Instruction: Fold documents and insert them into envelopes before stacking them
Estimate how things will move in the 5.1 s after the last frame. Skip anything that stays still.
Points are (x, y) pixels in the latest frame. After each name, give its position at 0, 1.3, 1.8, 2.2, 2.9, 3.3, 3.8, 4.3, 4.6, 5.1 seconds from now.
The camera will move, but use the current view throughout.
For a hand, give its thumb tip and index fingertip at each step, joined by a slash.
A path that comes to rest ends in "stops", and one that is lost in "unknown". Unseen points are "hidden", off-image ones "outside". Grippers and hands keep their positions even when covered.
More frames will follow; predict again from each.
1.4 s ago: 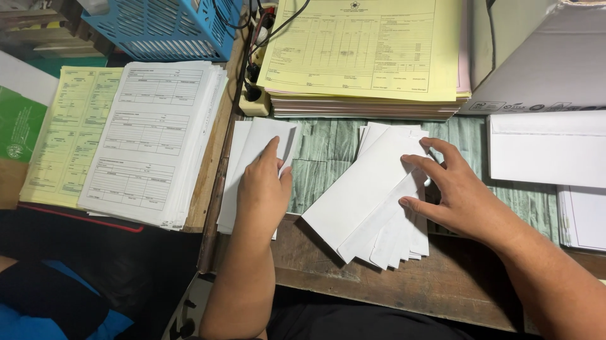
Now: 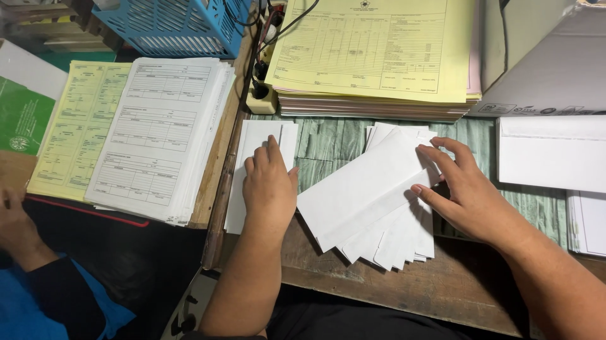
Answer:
white envelope: (260, 170) (369, 173) (369, 189) (367, 189) hidden hidden hidden hidden hidden hidden
white envelope: hidden (260, 173) (260, 173) (259, 173) (365, 184) (365, 187) (365, 189) (365, 189) (365, 189) hidden
white envelope: hidden hidden hidden hidden (258, 174) (258, 174) (258, 174) (257, 173) (254, 147) (362, 185)
left hand: (296, 169)/(269, 137) (379, 208)/(396, 190) (308, 158)/(310, 138) (289, 171)/(270, 142) (362, 221)/(372, 202) (370, 214)/(381, 192) (294, 162)/(268, 139) (282, 163)/(276, 152) (267, 147)/(263, 143) (377, 230)/(385, 202)
right hand: (417, 190)/(419, 150) (441, 171)/(427, 146) (421, 189)/(420, 149) (428, 180)/(419, 154) (426, 184)/(418, 156) (435, 171)/(422, 146) (417, 192)/(419, 148) (418, 192)/(420, 149) (418, 191)/(420, 148) (427, 182)/(423, 147)

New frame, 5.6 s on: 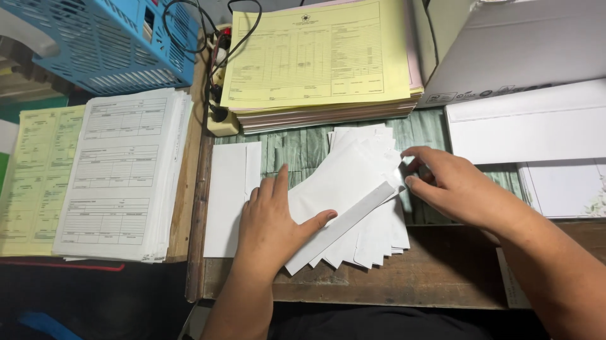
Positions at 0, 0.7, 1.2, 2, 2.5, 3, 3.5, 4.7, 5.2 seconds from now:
stack of white envelopes: (360, 203) (366, 208) (378, 206) (382, 207) (381, 186) (407, 195) (401, 215) (368, 160) (365, 157)
left hand: (333, 211)/(284, 164) (350, 234)/(304, 182) (360, 244)/(328, 191) (371, 233)/(355, 191) (359, 227)/(342, 188) (380, 243)/(341, 182) (366, 225)/(361, 208) (315, 178)/(308, 159) (322, 179)/(292, 142)
right hand: (407, 181)/(401, 157) (405, 202)/(402, 201) (402, 193)/(396, 150) (394, 197)/(393, 149) (393, 190)/(388, 154) (412, 213)/(411, 173) (393, 232)/(411, 175) (410, 167)/(442, 120) (419, 167)/(430, 136)

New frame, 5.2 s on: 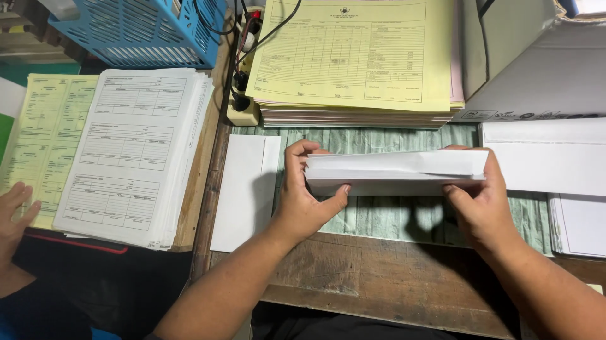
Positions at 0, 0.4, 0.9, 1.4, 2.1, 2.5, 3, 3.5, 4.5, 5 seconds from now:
left hand: (346, 191)/(318, 150) (352, 195)/(327, 151) (354, 198)/(335, 179) (355, 193)/(340, 167) (345, 185)/(339, 163) (346, 185)/(340, 162) (343, 185)/(341, 162) (345, 191)/(340, 162) (340, 180)/(340, 164) (341, 186)/(340, 163)
right hand: (447, 187)/(460, 155) (466, 180)/(479, 145) (475, 166)/(474, 167) (443, 187)/(445, 170) (431, 197)/(430, 191) (432, 198)/(432, 194) (437, 186)/(433, 185) (437, 184)/(433, 181) (434, 187)/(432, 190) (432, 185)/(429, 180)

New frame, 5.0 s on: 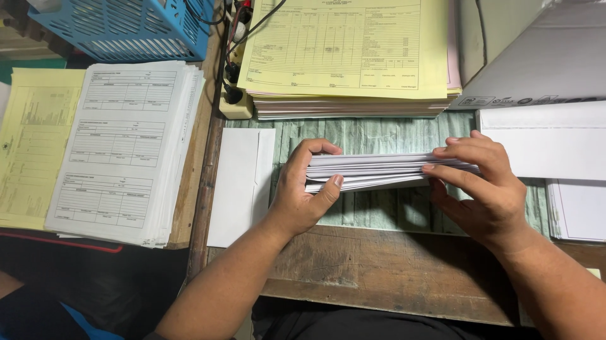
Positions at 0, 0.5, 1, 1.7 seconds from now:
left hand: (337, 177)/(336, 153) (337, 174)/(336, 153) (329, 170)/(337, 154) (325, 164)/(338, 155)

